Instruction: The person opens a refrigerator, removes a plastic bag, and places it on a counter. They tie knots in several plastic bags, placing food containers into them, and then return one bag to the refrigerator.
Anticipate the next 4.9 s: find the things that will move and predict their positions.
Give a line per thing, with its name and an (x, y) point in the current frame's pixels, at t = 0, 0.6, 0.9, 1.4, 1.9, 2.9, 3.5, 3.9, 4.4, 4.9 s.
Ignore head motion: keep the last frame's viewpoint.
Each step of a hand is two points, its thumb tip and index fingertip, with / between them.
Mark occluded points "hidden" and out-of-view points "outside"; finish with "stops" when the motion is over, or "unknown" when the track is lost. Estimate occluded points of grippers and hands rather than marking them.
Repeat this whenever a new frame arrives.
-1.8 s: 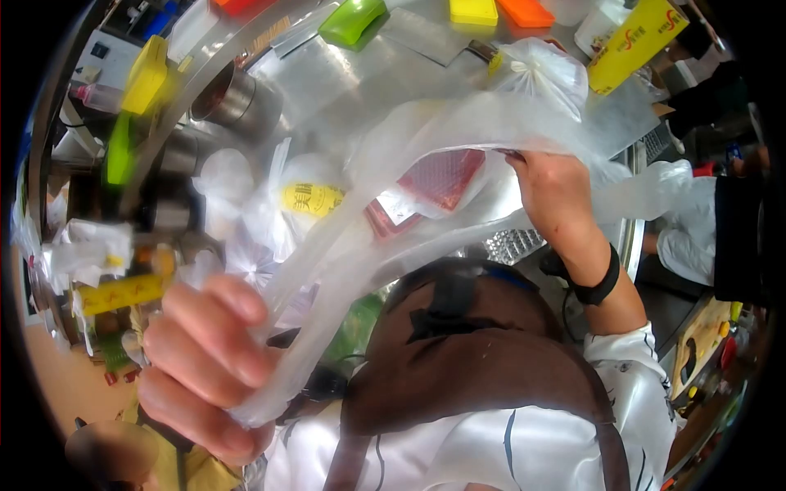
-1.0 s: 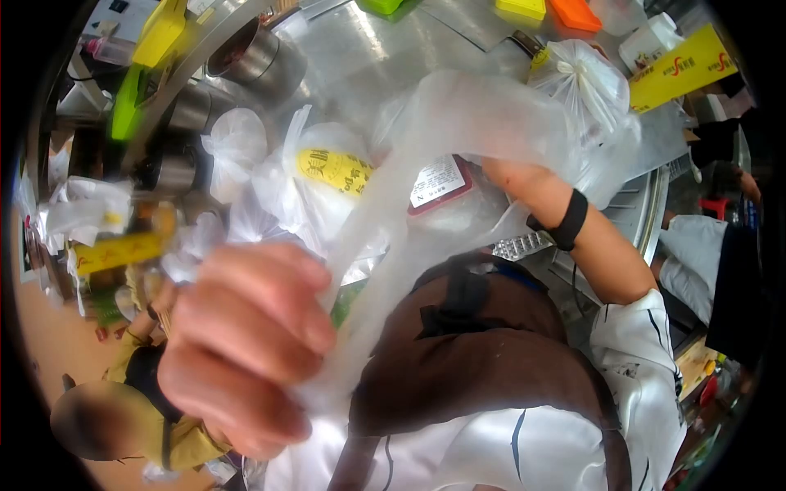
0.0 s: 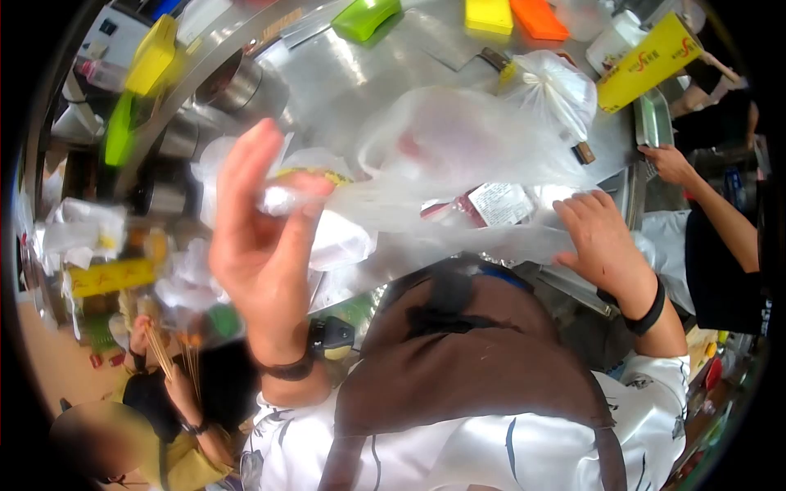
translucent plastic bag of red food containers: (461, 184) (651, 219) (604, 195) (561, 230) (576, 197) (470, 209) (441, 168) (444, 167) (443, 149) (471, 143)
left hand: (307, 193)/(280, 138) (561, 319)/(443, 62) (527, 193)/(504, 119) (495, 147)/(482, 117) (425, 200)/(428, 157) (398, 165)/(412, 142) (340, 195)/(347, 178) (437, 225)/(405, 151) (433, 212)/(441, 187) (467, 240)/(437, 160)
right hand: (563, 249)/(563, 208) (725, 242)/(721, 229) (476, 386)/(428, 382) (571, 140)/(563, 129) (507, 235)/(493, 210) (457, 168)/(466, 161) (533, 127)/(534, 127) (506, 225)/(536, 158) (456, 191)/(460, 151) (472, 194)/(472, 127)

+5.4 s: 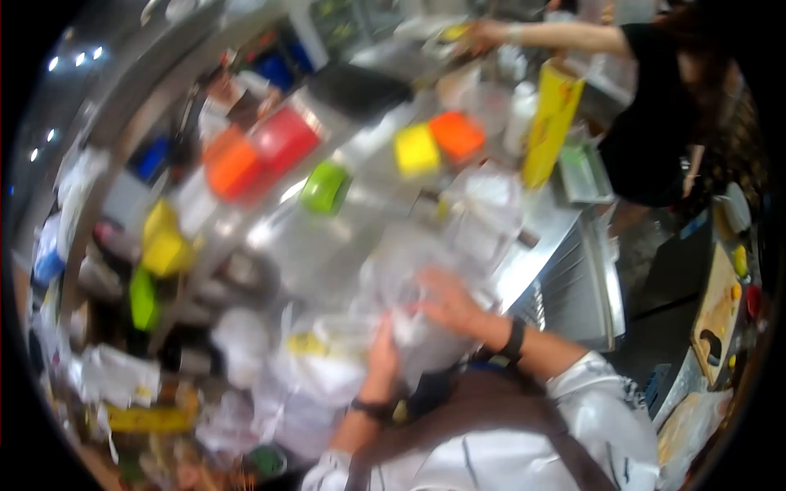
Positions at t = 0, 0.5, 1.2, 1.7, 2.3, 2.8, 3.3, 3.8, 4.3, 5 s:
translucent plastic bag of red food containers: (418, 295) (411, 290) (419, 299) (427, 307) (408, 309) (412, 297) (400, 300) (428, 313) (422, 309) (386, 322)
left hand: (388, 322)/(398, 306) (382, 321)/(394, 302) (420, 320)/(416, 304) (404, 326)/(401, 303) (351, 311)/(368, 301) (389, 305)/(372, 288) (352, 328)/(345, 320) (336, 333)/(330, 327) (427, 302)/(407, 263) (438, 332)/(437, 321)
right hand: (421, 302)/(416, 278) (424, 326)/(413, 315) (431, 307)/(423, 296) (440, 277)/(434, 269) (460, 239)/(451, 231) (450, 294)/(443, 274) (439, 279)/(453, 271) (456, 282)/(454, 276) (410, 328)/(404, 317) (416, 333)/(405, 297)

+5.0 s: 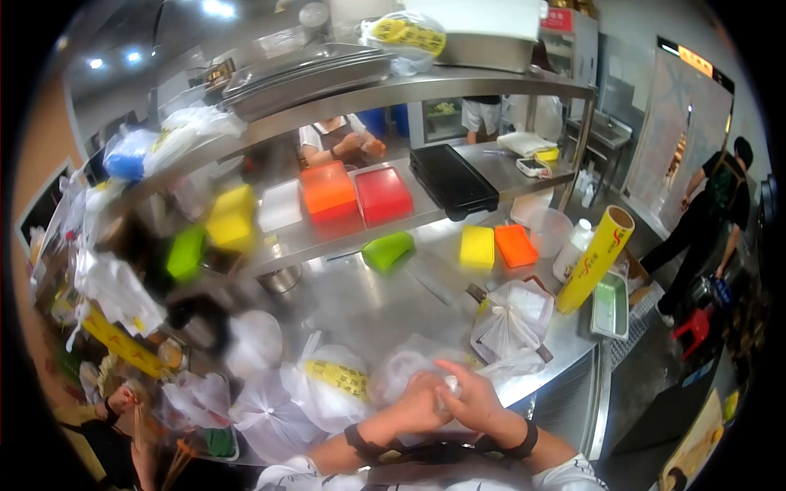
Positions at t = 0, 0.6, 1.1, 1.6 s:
translucent plastic bag of red food containers: (415, 374) (418, 385) (437, 386) (440, 398)
left hand: (451, 397)/(453, 389) (430, 389)/(434, 386) (430, 383)/(439, 378) (406, 398)/(400, 395)
right hand: (438, 390)/(440, 359) (452, 415)/(458, 410) (435, 380)/(425, 370) (450, 376)/(451, 370)

